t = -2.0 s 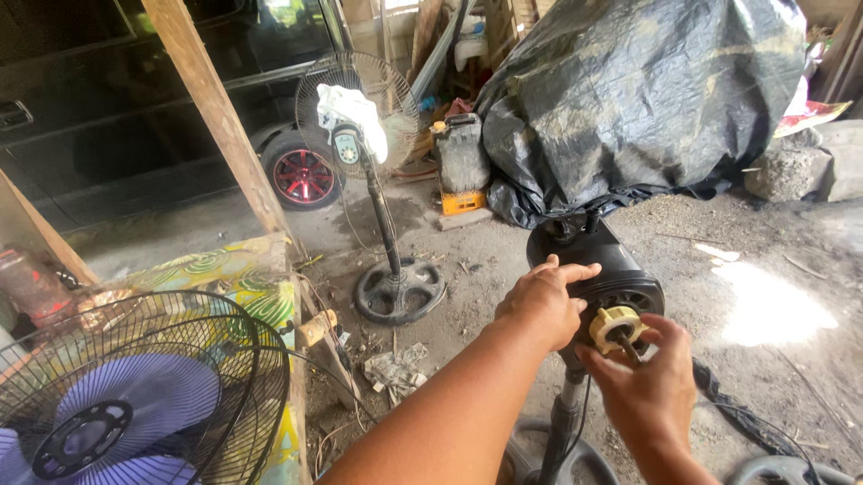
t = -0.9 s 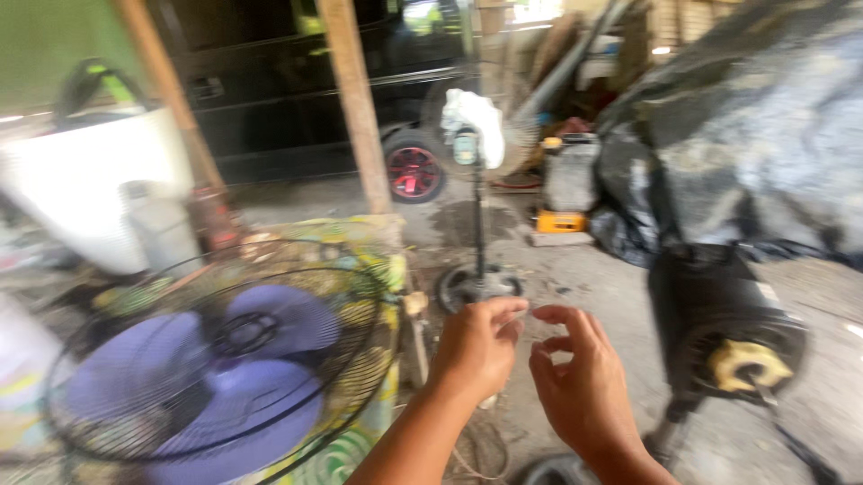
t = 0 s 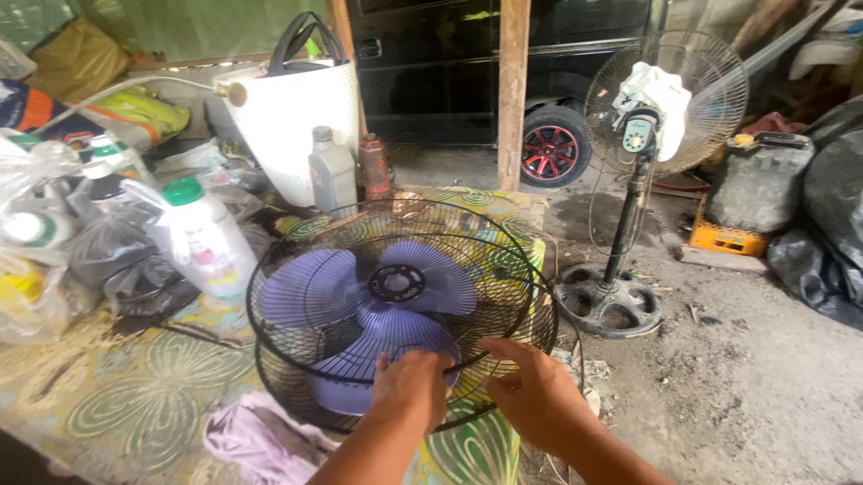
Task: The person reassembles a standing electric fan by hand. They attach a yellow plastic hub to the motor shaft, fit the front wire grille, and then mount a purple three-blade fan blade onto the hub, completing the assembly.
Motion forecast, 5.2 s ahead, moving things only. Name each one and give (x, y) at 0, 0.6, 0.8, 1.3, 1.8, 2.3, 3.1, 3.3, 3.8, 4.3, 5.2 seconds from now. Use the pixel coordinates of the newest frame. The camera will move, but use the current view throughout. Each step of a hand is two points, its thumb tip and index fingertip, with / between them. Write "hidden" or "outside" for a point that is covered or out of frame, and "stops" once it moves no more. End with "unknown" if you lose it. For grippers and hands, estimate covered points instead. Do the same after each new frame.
left hand: (446, 386)/(450, 359) (432, 379)/(437, 369) (424, 389)/(436, 376) (438, 394)/(444, 365) (640, 341)/(639, 301) outside outside outside outside outside outside
right hand: (493, 383)/(487, 337) (526, 298)/(543, 259) (523, 315)/(548, 279) (551, 316)/(560, 289) (769, 385)/(769, 370) outside outside outside outside outside outside

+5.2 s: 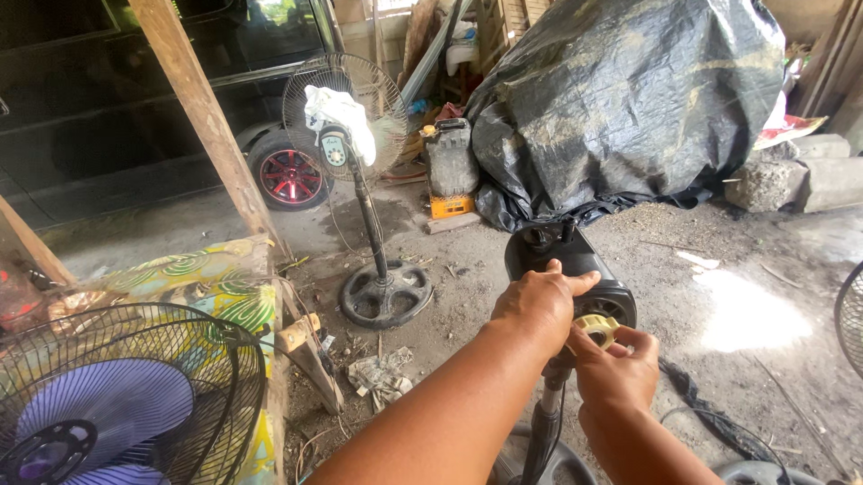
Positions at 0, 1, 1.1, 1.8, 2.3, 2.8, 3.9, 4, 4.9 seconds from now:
yellow plastic hub nut: (595, 331) (594, 333) (592, 335) (597, 340) (594, 338) (594, 348) (599, 349) (596, 354) (595, 340)
left hand: (584, 289)/(560, 262) (570, 308)/(580, 263) (563, 341)/(589, 274) (570, 315)/(576, 263) (544, 345)/(589, 273) (569, 325)/(561, 271) (546, 341)/(588, 279) (552, 334)/(593, 275) (573, 311)/(560, 258)
right hand: (568, 325)/(615, 333) (563, 340)/(613, 328) (564, 348)/(605, 325) (594, 348)/(620, 360) (580, 326)/(606, 337) (570, 370)/(585, 327) (567, 351)/(606, 330) (575, 373)/(593, 333) (575, 326)/(582, 334)

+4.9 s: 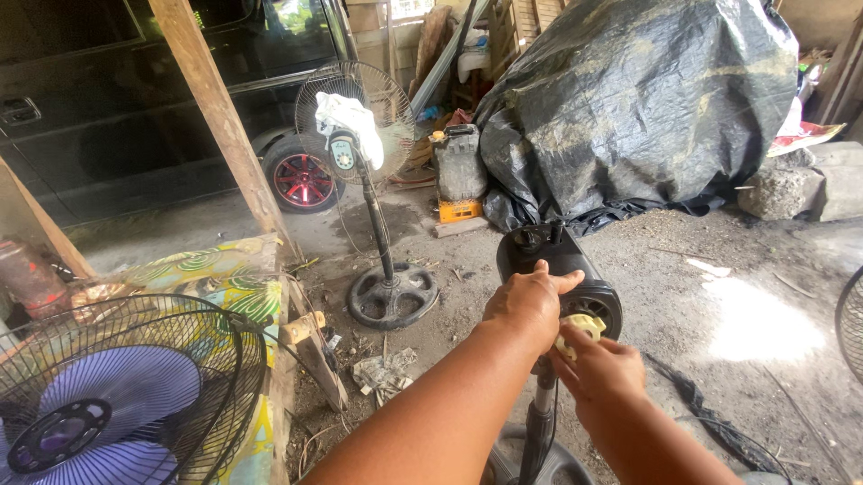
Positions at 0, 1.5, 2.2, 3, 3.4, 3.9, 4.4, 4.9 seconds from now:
left hand: (561, 306)/(550, 256) (566, 303)/(540, 272) (545, 317)/(559, 262) (533, 342)/(574, 277) (541, 337)/(574, 270) (534, 339)/(576, 275) (541, 332)/(568, 271) (550, 316)/(562, 261)
right hand: (563, 321)/(571, 330) (571, 371)/(577, 312) (573, 315)/(563, 331) (591, 328)/(596, 349) (562, 337)/(594, 334) (589, 329)/(609, 349) (582, 313)/(576, 334) (565, 320)/(608, 333)

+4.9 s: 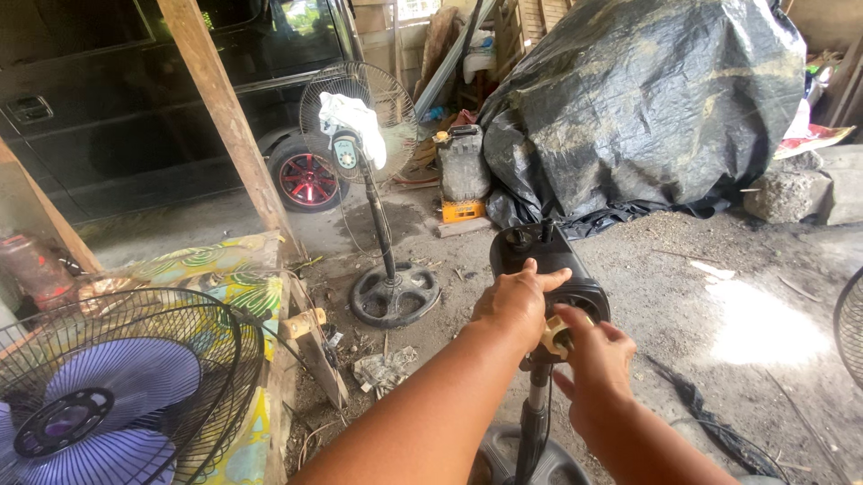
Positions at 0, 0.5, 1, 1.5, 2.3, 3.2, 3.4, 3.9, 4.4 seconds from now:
yellow plastic hub nut: (558, 335) (562, 332) (568, 334) (565, 329) (566, 338) (593, 368) (574, 358) (329, 402) outside
left hand: (543, 310)/(556, 257) (547, 309)/(550, 254) (530, 320)/(562, 270) (527, 342)/(565, 273) (534, 319)/(557, 263) (541, 313)/(551, 257) (544, 315)/(549, 302) (364, 354)/(365, 343) outside/(76, 477)
right hand: (557, 314)/(601, 328) (565, 315)/(566, 324) (588, 314)/(573, 345) (547, 336)/(585, 329) (558, 322)/(563, 326) (558, 363)/(612, 356) (546, 362)/(601, 335) (367, 391)/(381, 328) outside/(181, 426)

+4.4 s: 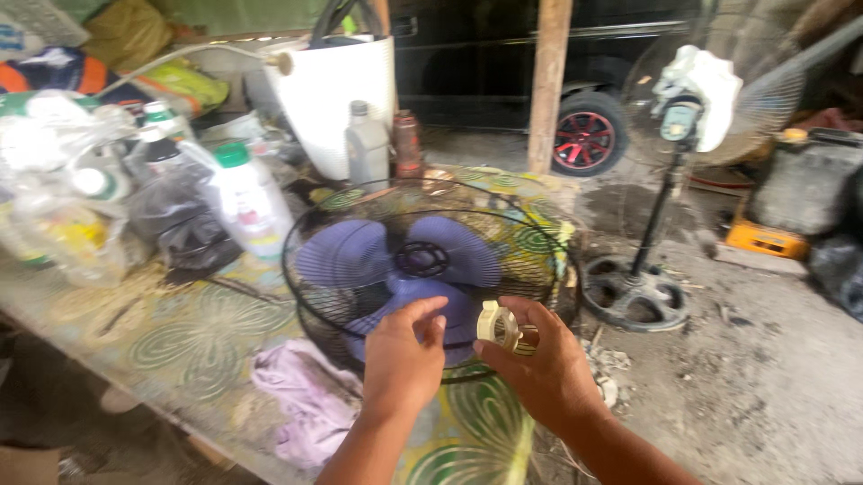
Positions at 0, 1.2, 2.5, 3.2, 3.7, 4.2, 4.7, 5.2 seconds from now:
yellow plastic hub nut: (500, 327) (401, 297) (441, 338) (444, 339) stops
black wire fan grille with ring centre: (421, 263) (414, 256) (456, 137) (606, 146) (856, 227) outside outside outside
left hand: (440, 318)/(441, 300) (346, 304)/(317, 299) (394, 268)/(374, 240) (473, 274)/(459, 230) (607, 309)/(609, 277) (622, 291)/(624, 281) (718, 181)/(732, 187) outside
right hand: (479, 347)/(505, 307) (424, 331)/(424, 309) (457, 364)/(445, 328) (860, 217)/(826, 231) outside outside outside outside

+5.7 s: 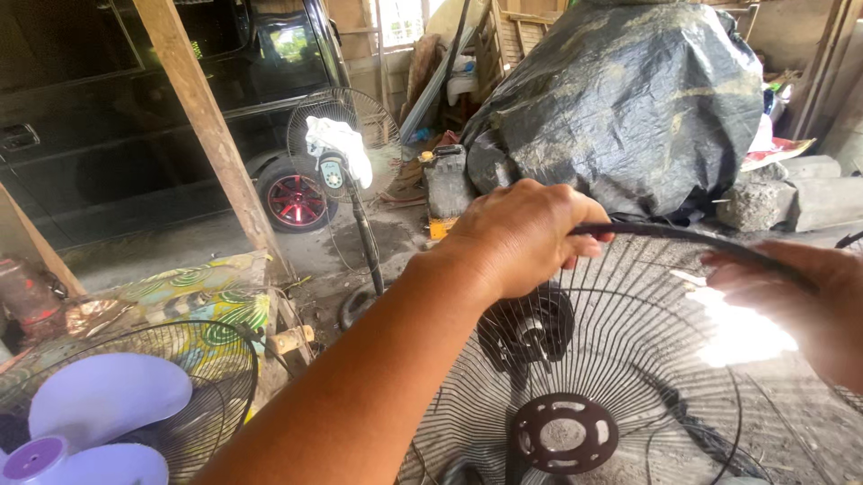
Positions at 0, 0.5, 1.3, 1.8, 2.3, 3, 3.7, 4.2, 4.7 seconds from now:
black wire fan grille with ring centre: (564, 431) (563, 407) (545, 373) (532, 358) (529, 355) (529, 345) stops
left hand: (604, 253)/(604, 244) (429, 309)/(418, 283) (366, 313)/(383, 304) (377, 289)/(391, 279) (371, 284)/(389, 273) (363, 308)/(377, 299) (376, 280)/(391, 270) (370, 281)/(385, 274) (372, 286)/(385, 279)
right hand: (720, 297)/(716, 269) (767, 309)/(768, 292) (775, 332)/(750, 324) (743, 336)/(729, 334) (737, 327)/(726, 327) (732, 297)/(727, 294) (764, 346)/(734, 305) (760, 336)/(735, 303) (764, 351)/(739, 305)

